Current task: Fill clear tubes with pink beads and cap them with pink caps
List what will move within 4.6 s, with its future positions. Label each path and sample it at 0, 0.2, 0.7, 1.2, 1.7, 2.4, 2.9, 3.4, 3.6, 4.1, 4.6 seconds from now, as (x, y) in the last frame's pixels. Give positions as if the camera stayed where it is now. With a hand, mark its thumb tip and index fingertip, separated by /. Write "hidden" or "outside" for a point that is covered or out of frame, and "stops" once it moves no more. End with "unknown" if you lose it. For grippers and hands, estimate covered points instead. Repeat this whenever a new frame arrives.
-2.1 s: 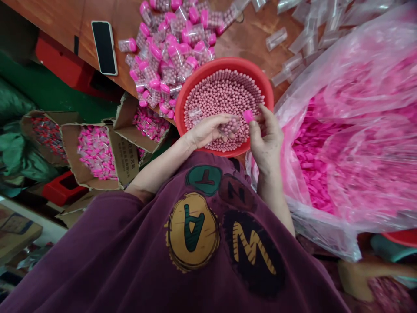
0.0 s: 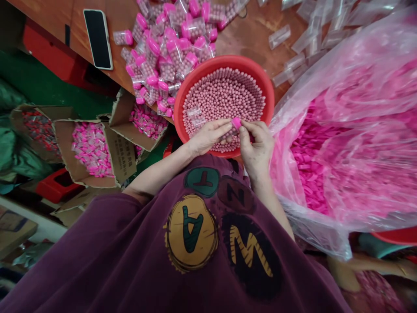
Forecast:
clear plastic tube: (231, 131) (230, 133) (232, 133) (229, 131) (224, 130) (157, 122) hidden hidden hidden hidden hidden
pink cap: (237, 123) (236, 124) (236, 127) (232, 123) (227, 121) (154, 120) hidden hidden hidden hidden hidden
clear plastic tube: (194, 113) (194, 113) (194, 113) (194, 113) (194, 113) hidden hidden hidden hidden (232, 118) (225, 122)
pink cap: hidden hidden hidden hidden hidden hidden hidden hidden hidden (297, 130) (236, 113)
left hand: (237, 121)/(240, 123) (238, 119)/(239, 123) (241, 126)/(238, 129) (240, 121)/(238, 124) (230, 123)/(231, 124) (160, 121)/(156, 112) (207, 119)/(214, 116) (216, 116)/(220, 116) (222, 120)/(226, 119) (231, 123)/(234, 122) (229, 115)/(232, 120)
right hand: (240, 127)/(234, 122) (239, 131)/(231, 123) (236, 133)/(238, 123) (215, 134)/(227, 121) (213, 136)/(224, 119) (192, 119)/(195, 104) (215, 124)/(220, 106) (300, 141)/(297, 141) (294, 132)/(294, 135) (289, 126)/(291, 131) (239, 120)/(242, 112)

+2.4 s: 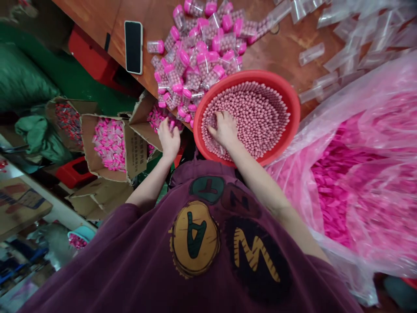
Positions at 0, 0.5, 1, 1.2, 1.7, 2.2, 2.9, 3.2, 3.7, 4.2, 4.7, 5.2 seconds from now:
clear plastic tube: hidden hidden hidden hidden (258, 133) (247, 137) (241, 138) (241, 136) (240, 136) (245, 136) (246, 140) (247, 142)
pink cap: hidden hidden hidden hidden (322, 152) (258, 128) (255, 131) (258, 130) (261, 129) (254, 128) (251, 133) (251, 133)
left hand: (178, 126)/(176, 117) (224, 128)/(231, 126) (234, 126)/(238, 127) (239, 131)/(244, 130) (251, 136)/(253, 135) (250, 128)/(252, 134) (248, 123)/(252, 131) (245, 123)/(251, 129) (247, 130)/(251, 129) (255, 131)/(258, 128) (256, 132)/(253, 134) (261, 134)/(255, 136)
right hand: (209, 126)/(214, 113) (232, 134)/(239, 117) (323, 162)/(319, 162) (317, 151)/(316, 155) (314, 147)/(315, 152) (260, 135)/(264, 127) (253, 134)/(258, 132) (257, 132)/(259, 128) (258, 132)/(258, 129) (257, 130)/(253, 127) (257, 139)/(262, 125) (234, 144)/(248, 130)

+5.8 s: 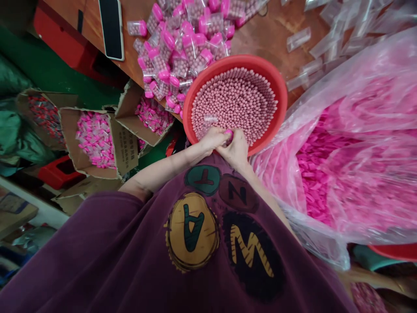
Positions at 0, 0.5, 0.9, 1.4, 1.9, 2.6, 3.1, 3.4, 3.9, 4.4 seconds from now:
clear plastic tube: (226, 137) (152, 114) hidden hidden hidden hidden hidden hidden hidden hidden
pink cap: (228, 132) (153, 110) hidden hidden hidden hidden hidden hidden hidden hidden
clear plastic tube: (210, 119) (217, 118) (223, 117) (233, 116) (245, 115) (237, 113) (237, 126) stops
left hand: (231, 133)/(231, 137) (160, 106)/(155, 101) (224, 120)/(227, 114) (230, 124)/(235, 125) (245, 122)/(251, 115) (248, 119)/(246, 112) (247, 111)/(244, 121) (243, 111)/(238, 123) (241, 107)/(239, 126) (241, 110)/(245, 123)
right hand: (214, 142)/(225, 133) (208, 120)/(205, 111) (220, 124)/(220, 115) (312, 150)/(308, 146) unknown

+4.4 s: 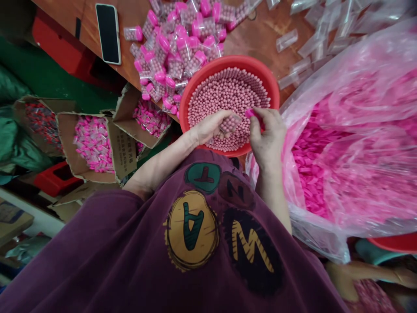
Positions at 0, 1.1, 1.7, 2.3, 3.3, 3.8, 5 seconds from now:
clear plastic tube: (230, 124) (232, 128) (233, 129) (230, 128) (156, 111) hidden hidden
pink cap: (249, 113) (239, 122) (237, 122) (238, 123) (158, 104) hidden hidden
clear plastic tube: hidden hidden (203, 130) (203, 130) (203, 130) (221, 119) hidden
left hand: (235, 108)/(240, 120) (247, 119)/(238, 127) (240, 123)/(240, 127) (240, 128)/(239, 121) (165, 101)/(160, 99) (222, 123)/(224, 117) (229, 133)/(233, 135)
right hand: (248, 117)/(244, 110) (243, 127)/(238, 117) (222, 137)/(236, 112) (223, 136)/(234, 116) (218, 132)/(219, 123) (218, 128)/(223, 117) unknown

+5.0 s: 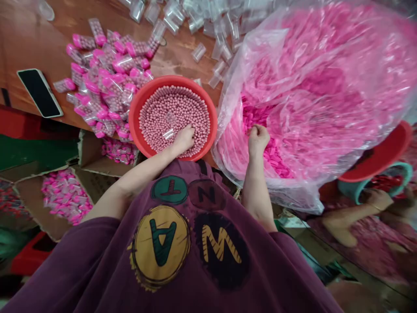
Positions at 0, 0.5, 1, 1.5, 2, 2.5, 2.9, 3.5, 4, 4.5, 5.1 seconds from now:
clear plastic tube: hidden (183, 127) (178, 133) (169, 139) (171, 132) (171, 138) (171, 137) (176, 138) (176, 141) (150, 143) hidden
pink cap: hidden hidden (202, 114) (183, 127) (186, 122) (183, 127) (184, 128) (186, 128) (186, 131) (160, 135) hidden
left hand: (189, 138)/(194, 138) (188, 134)/(191, 122) (185, 125)/(194, 127) (180, 124)/(184, 135) (185, 127)/(186, 131) (188, 126)/(188, 133) (188, 126)/(187, 131) (188, 125)/(187, 135) (188, 125)/(187, 138) (159, 135)/(162, 135) (169, 132)/(175, 133)

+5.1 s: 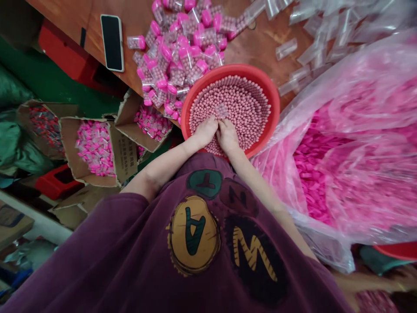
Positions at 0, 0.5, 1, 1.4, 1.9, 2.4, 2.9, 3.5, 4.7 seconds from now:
clear plastic tube: hidden hidden (245, 128) (252, 131) (223, 135) (208, 125) (224, 127) (226, 128) (230, 135)
pink cap: hidden hidden hidden (287, 141) (235, 123) (236, 120) (237, 117) (237, 123) (237, 127)
left hand: (213, 125)/(217, 128) (231, 131)/(238, 128) (240, 138)/(242, 121) (248, 133)/(253, 127) (233, 115)/(232, 130) (213, 108)/(217, 118) (230, 122)/(237, 118) (236, 125)/(240, 121) (238, 128)/(240, 128)
right hand: (217, 129)/(212, 123) (282, 144)/(277, 139) unknown

